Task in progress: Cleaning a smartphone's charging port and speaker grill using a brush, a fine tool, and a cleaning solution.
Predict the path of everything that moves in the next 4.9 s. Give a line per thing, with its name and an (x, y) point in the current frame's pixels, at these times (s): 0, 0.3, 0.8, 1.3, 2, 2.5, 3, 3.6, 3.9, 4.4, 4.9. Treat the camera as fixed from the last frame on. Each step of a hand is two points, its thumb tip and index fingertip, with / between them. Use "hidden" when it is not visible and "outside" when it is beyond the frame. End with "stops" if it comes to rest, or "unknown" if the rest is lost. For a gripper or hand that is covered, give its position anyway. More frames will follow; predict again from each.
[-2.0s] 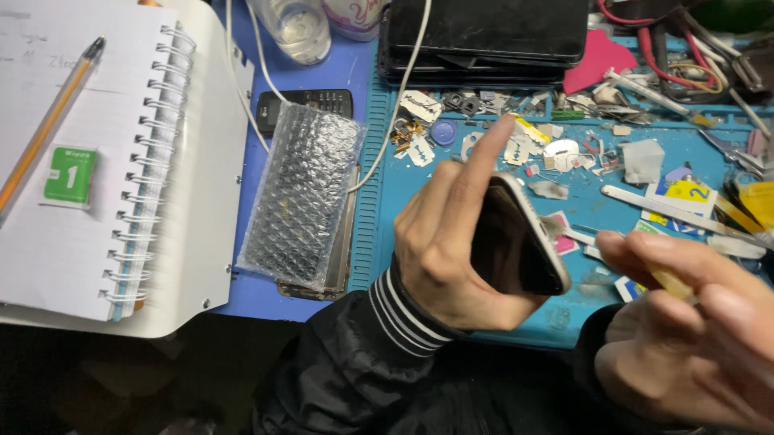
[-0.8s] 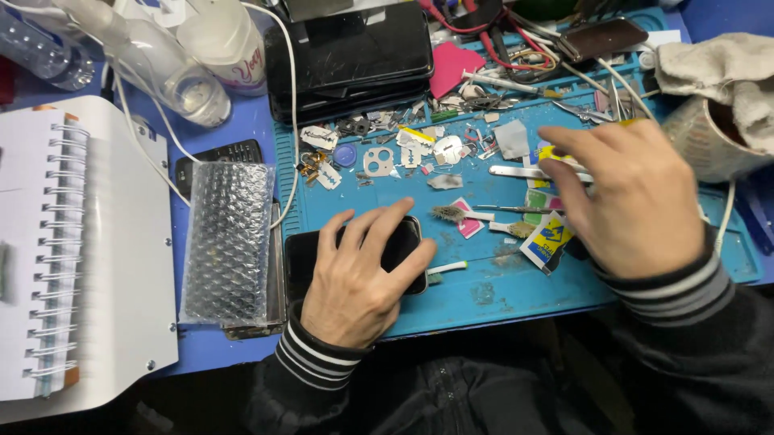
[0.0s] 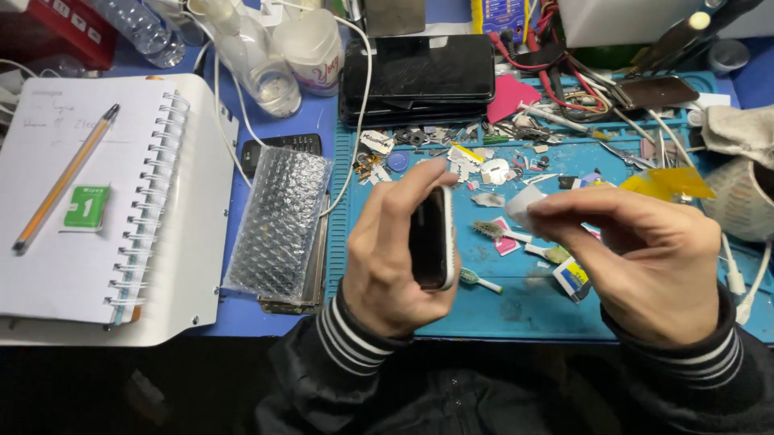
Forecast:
white smartphone with black screen: (433, 238) (434, 236) (445, 254) (442, 260) (417, 265) (392, 260) (395, 254) (425, 259) (431, 265) (422, 264) (420, 258)
small white cleaning wipe: (526, 207) (504, 234) (485, 250) (473, 247) (448, 251) (423, 244) (427, 243) (451, 246) (456, 250) (452, 252) (454, 246)
clear spray bottle: (258, 64) (258, 64) (258, 64) (258, 64) (258, 64) (240, 21) (370, 147) (559, 330) (553, 330) (570, 329) (474, 58)
left hand: (448, 247)/(440, 165) (461, 234)/(433, 174) (487, 265)/(443, 225) (478, 269)/(458, 250) (455, 272)/(421, 253) (432, 255)/(388, 246) (437, 256)/(396, 243) (475, 272)/(433, 248) (475, 266)/(441, 254) (467, 262)/(424, 258) (450, 267)/(430, 249)
right hand: (551, 234)/(545, 209) (510, 247)/(523, 205) (486, 252)/(482, 205) (473, 256)/(473, 217) (335, 67)/outside (210, 4)/outside unknown

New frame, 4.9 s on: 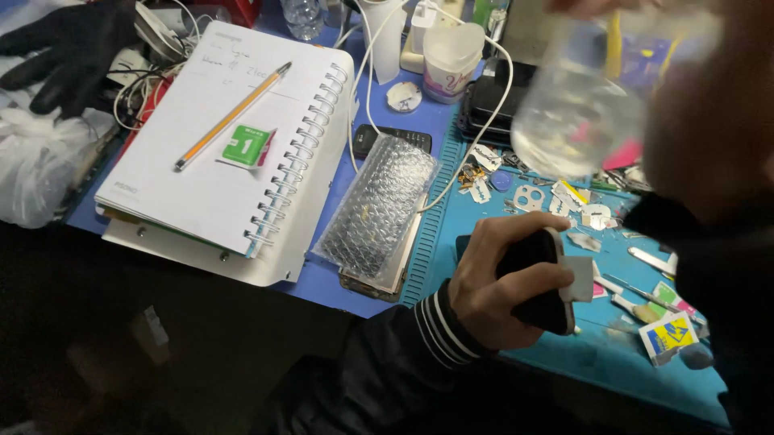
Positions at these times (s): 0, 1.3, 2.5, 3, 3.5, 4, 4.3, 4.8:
white smartphone with black screen: (538, 280) (507, 261) (532, 280) (540, 283) (534, 285) (550, 290) (551, 284) (554, 280)
small white cleaning wipe: (577, 278) (540, 267) (544, 276) (555, 279) (547, 281) (568, 287) (578, 281) (576, 272)
clear spray bottle: (580, 103) outside hidden hidden hidden hidden hidden hidden
thin white syringe needle tool: (751, 303) (751, 303) (751, 303) outside outside outside (755, 362) (702, 349)
left hand: (559, 297)/(566, 274) (531, 283)/(521, 262) (558, 276)/(528, 270) (567, 282)/(539, 273) (556, 281)/(536, 275) (587, 303)/(555, 287) (575, 313)/(564, 282) (575, 308)/(566, 276)
right hand: (758, 136)/(714, 133) outside outside outside outside outside (734, 358)/(736, 338) (634, 325)/(690, 316)

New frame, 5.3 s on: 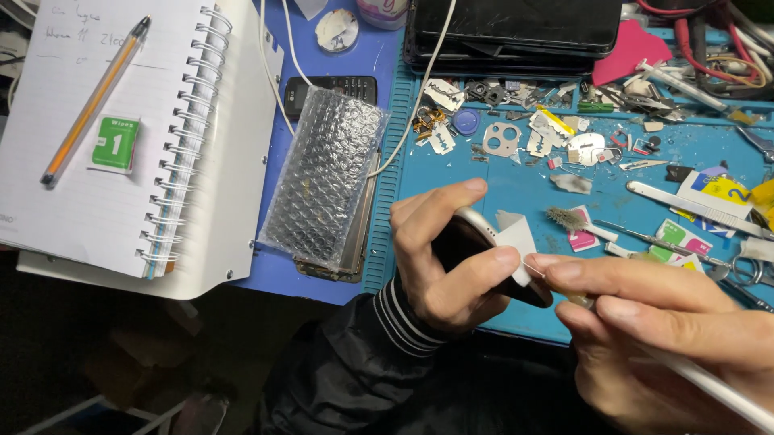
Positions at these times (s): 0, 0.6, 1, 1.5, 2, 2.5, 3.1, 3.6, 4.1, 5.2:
white smartphone with black screen: (493, 257) (493, 256) (494, 261) (501, 264) (508, 259) (510, 256) (504, 262) (503, 260) (503, 260) (521, 259)
small white cleaning wipe: (515, 242) (505, 238) (506, 239) (518, 247) (530, 246) (537, 241) (526, 248) (525, 243) (527, 248) (547, 247)
thin white syringe needle tool: (659, 352) (657, 322) (657, 320) (655, 318) (657, 295) (664, 292) (658, 308) (654, 313) (651, 312) (657, 292)
left hand: (525, 264)/(506, 254) (526, 244)/(487, 261) (524, 248)/(510, 261) (515, 254)/(486, 269) (539, 241)/(486, 252) (537, 253)/(521, 215) (535, 247)/(526, 259) (532, 248)/(528, 259) (539, 240)/(530, 256) (533, 241)/(515, 258)
right hand: (570, 308)/(603, 305) (574, 286)/(610, 285) (568, 298)/(602, 275) (569, 291)/(592, 270) (590, 277)/(636, 263) (595, 269)/(647, 260) (607, 288)/(642, 276) (609, 304)/(654, 282) (600, 290)/(638, 277) (587, 280)/(639, 256)

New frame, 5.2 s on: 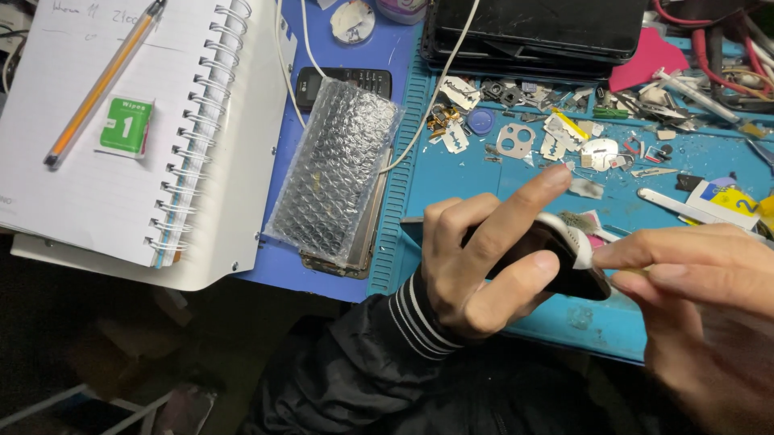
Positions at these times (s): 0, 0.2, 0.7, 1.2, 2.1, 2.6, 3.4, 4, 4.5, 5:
white smartphone with black screen: (550, 256) (551, 250) (550, 253) (518, 255) (446, 260) (445, 242) (509, 219) (464, 224) (380, 273) (354, 266)
small white cleaning wipe: (579, 245) (578, 236) (582, 243) (551, 197) (568, 202) (638, 236) (662, 243) (538, 275) (403, 332) (357, 280)
thin white syringe needle tool: (708, 296) (709, 291) (714, 284) (754, 255) (596, 298) stops
left hand: (563, 238)/(545, 256) (581, 250)/(544, 247) (592, 260)/(546, 246) (567, 249)/(527, 234) (490, 251)/(444, 222) (504, 240)/(494, 229) (584, 222)/(576, 213) (532, 235)/(527, 225) (441, 293)/(441, 275) (420, 246)/(397, 242)
right hand: (613, 280)/(678, 258) (612, 260)/(673, 245) (606, 273)/(672, 234) (706, 250)/(697, 230) (573, 234)/(567, 178) (643, 225)/(666, 176) (607, 233)/(615, 206) (514, 62)/outside outside unknown

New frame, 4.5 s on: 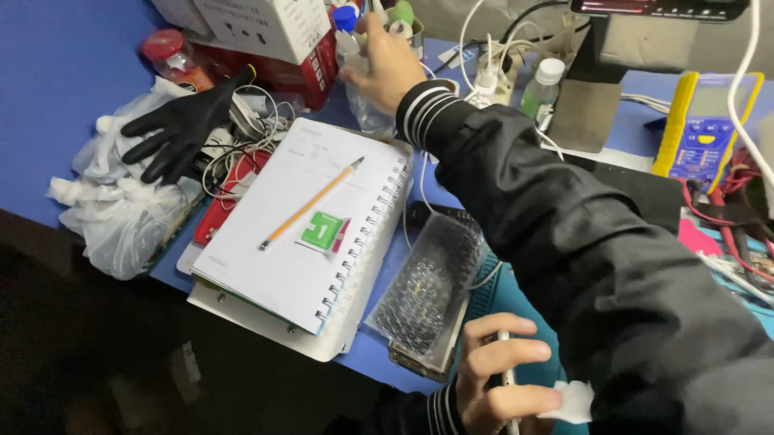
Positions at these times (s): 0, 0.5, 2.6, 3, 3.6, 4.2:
white smartphone with black screen: (507, 381) (494, 369) (500, 354) (499, 356) (592, 376) (629, 425)
small white cleaning wipe: (570, 401) (551, 359) hidden (553, 364) (696, 417) (690, 401)
clear spray bottle: (369, 85) hidden hidden (276, 146) stops
left hand: (557, 404)/(556, 391) (544, 363)/(533, 356) (547, 364)/(530, 375) (549, 366)/(534, 358) (651, 398)/(641, 384) (675, 421)/(635, 393)

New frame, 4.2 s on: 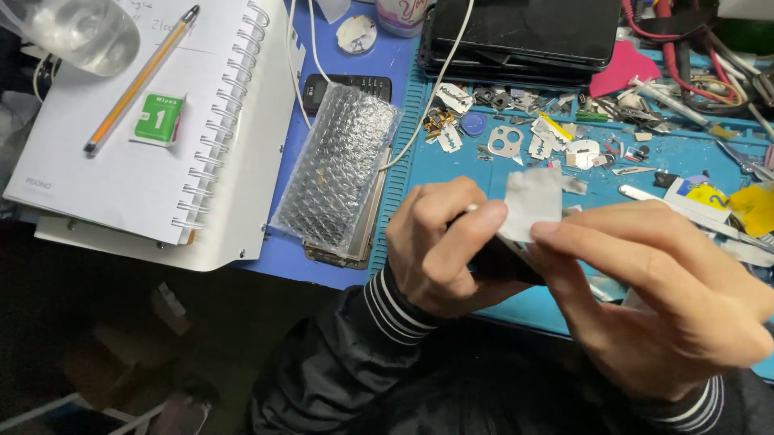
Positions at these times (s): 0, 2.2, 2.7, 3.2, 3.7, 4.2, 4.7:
white smartphone with black screen: (498, 248) (451, 267) (467, 265) (453, 265) (467, 263) (475, 259) (476, 254)
small white cleaning wipe: (531, 203) (462, 255) (479, 255) (466, 254) (483, 250) (494, 242) (508, 236)
thin white syringe needle tool: (625, 289) (625, 289) (625, 289) (625, 289) (625, 289) (608, 289) (683, 302)
left hand: (554, 233)/(492, 211) (429, 265)/(481, 228) (456, 291)/(516, 275) (475, 258)/(485, 244) (515, 251)/(463, 260) (528, 246)/(468, 262) (523, 262)/(479, 261)
right hand: (533, 240)/(550, 222) (770, 318)/outside outside outside (680, 272)/(696, 249) (627, 308)/(644, 293) (707, 306)/(693, 288)

